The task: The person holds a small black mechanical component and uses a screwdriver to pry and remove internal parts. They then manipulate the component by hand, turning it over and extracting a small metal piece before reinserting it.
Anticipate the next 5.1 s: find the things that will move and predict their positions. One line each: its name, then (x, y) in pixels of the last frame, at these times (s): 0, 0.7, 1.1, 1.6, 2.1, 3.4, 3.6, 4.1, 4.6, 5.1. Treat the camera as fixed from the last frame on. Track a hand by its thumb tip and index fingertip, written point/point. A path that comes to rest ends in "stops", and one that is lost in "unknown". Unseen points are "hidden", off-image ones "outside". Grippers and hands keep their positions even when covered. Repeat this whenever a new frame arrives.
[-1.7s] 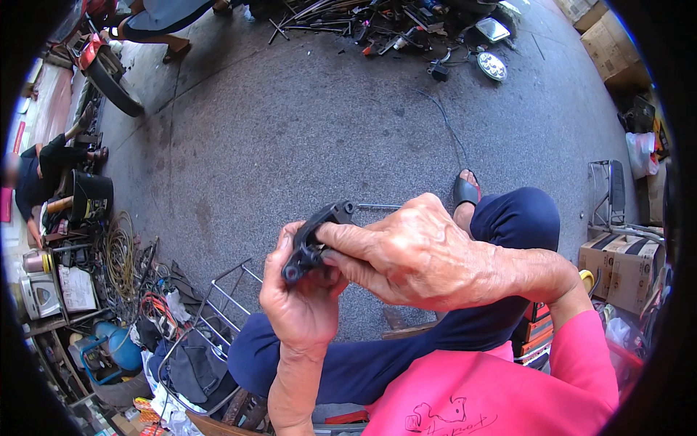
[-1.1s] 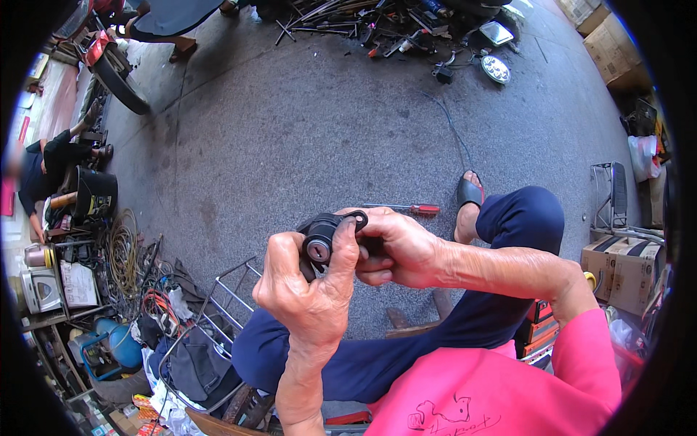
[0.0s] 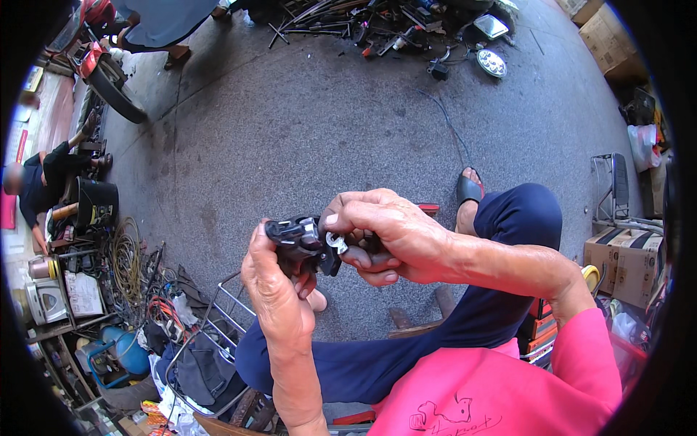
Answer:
black lock housing: (302, 244) (315, 256) (319, 245) (329, 240) (340, 236) (318, 274) (332, 289) (338, 291) (350, 297) (353, 286)
small round metal cam: (337, 242) hidden hidden hidden hidden (379, 205) (375, 201) (369, 211) (358, 198) (348, 208)
small black latch piece: hidden hidden hidden hidden hidden hidden hidden hidden (364, 220) (353, 228)
left hand: (255, 226)/(286, 245) (285, 228)/(314, 235) (286, 226)/(316, 232) (335, 270)/(304, 239) (327, 240)/(328, 231) (274, 242)/(308, 233) (294, 244)/(329, 256) (307, 241)/(339, 263) (331, 240)/(359, 243) (320, 240)/(333, 226)
right hand: (333, 216)/(329, 234) (349, 214)/(341, 236) (344, 248)/(340, 234) (358, 243)/(357, 230) (373, 243)/(362, 231) (388, 136)/(324, 179) (401, 113)/(325, 172) (361, 179)/(321, 179) (375, 139)/(320, 181) (374, 139)/(314, 192)

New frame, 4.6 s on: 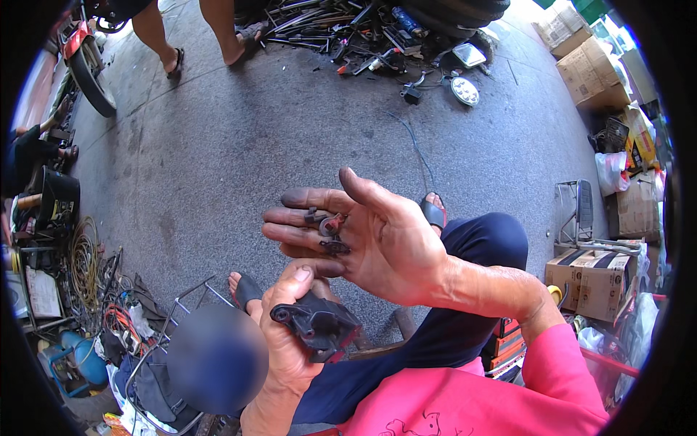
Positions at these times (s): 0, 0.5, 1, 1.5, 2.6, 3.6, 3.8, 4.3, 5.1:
black lock housing: (318, 325) (321, 315) (304, 300) (314, 305) (271, 322) (262, 303) (264, 300) (270, 295) (271, 297)
small round metal cam: (329, 225) (317, 234) (315, 234) (308, 238) (269, 279) (255, 268) (259, 265) (266, 261) (267, 262)
small black latch piece: (334, 247) (321, 255) (317, 253) (316, 260) hidden (328, 232) (329, 235) (329, 231) (330, 229)
left hand: (299, 266)/(327, 270) (288, 266)/(301, 252) (272, 252)/(290, 245) (290, 268)/(299, 243) (234, 279)/(259, 270) (228, 268)/(251, 267) (233, 265)/(255, 265) (240, 258)/(261, 257) (241, 258)/(262, 250)
right hand: (352, 165)/(289, 203) (351, 164)/(282, 214) (334, 176)/(285, 220) (326, 181)/(283, 227) (289, 272)/(282, 261) (334, 184)/(298, 215) (336, 214)/(295, 211) (337, 216)/(298, 209) (326, 233)/(294, 222)

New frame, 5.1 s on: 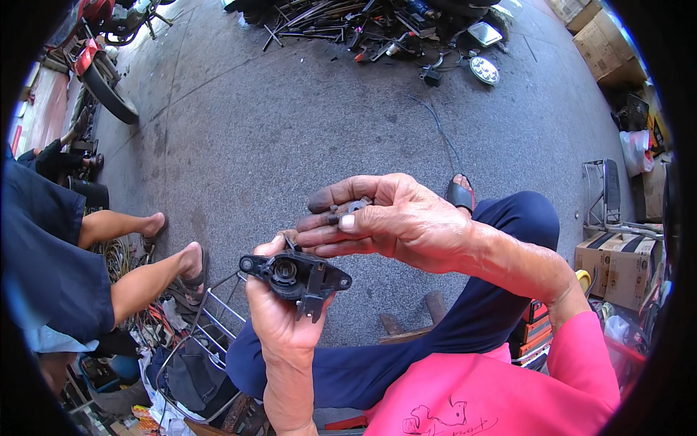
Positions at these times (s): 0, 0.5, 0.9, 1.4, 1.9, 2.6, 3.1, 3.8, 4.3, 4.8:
black lock housing: (296, 279) (309, 274) (313, 274) (323, 287) (320, 286) (323, 292) (323, 289) (322, 289) (333, 287) (327, 277)
small round metal cam: (292, 245) (303, 243) (307, 244) (315, 247) (323, 249) (322, 252) (323, 254) (324, 255) hidden hidden
small black latch piece: (351, 210) (333, 226) (318, 240) (317, 235) (325, 214) (316, 236) (318, 243) (322, 226) (323, 237) (319, 233)
left hand: (267, 243)/(287, 234) (273, 240)/(300, 235) (280, 241)/(302, 234) (291, 243)/(325, 234) (289, 244)/(319, 237) (298, 247)/(317, 234) (298, 244)/(316, 236) (295, 245)/(320, 242) (301, 237)/(324, 239) (296, 237)/(316, 240)
right hand: (346, 213)/(316, 206) (349, 193)/(338, 218) (328, 244)/(316, 242) (328, 233)/(317, 239) (343, 197)/(335, 235) (333, 225)/(324, 239) (333, 243)/(323, 238) (334, 217)/(333, 231) (336, 232)/(335, 232) (346, 203)/(333, 210)

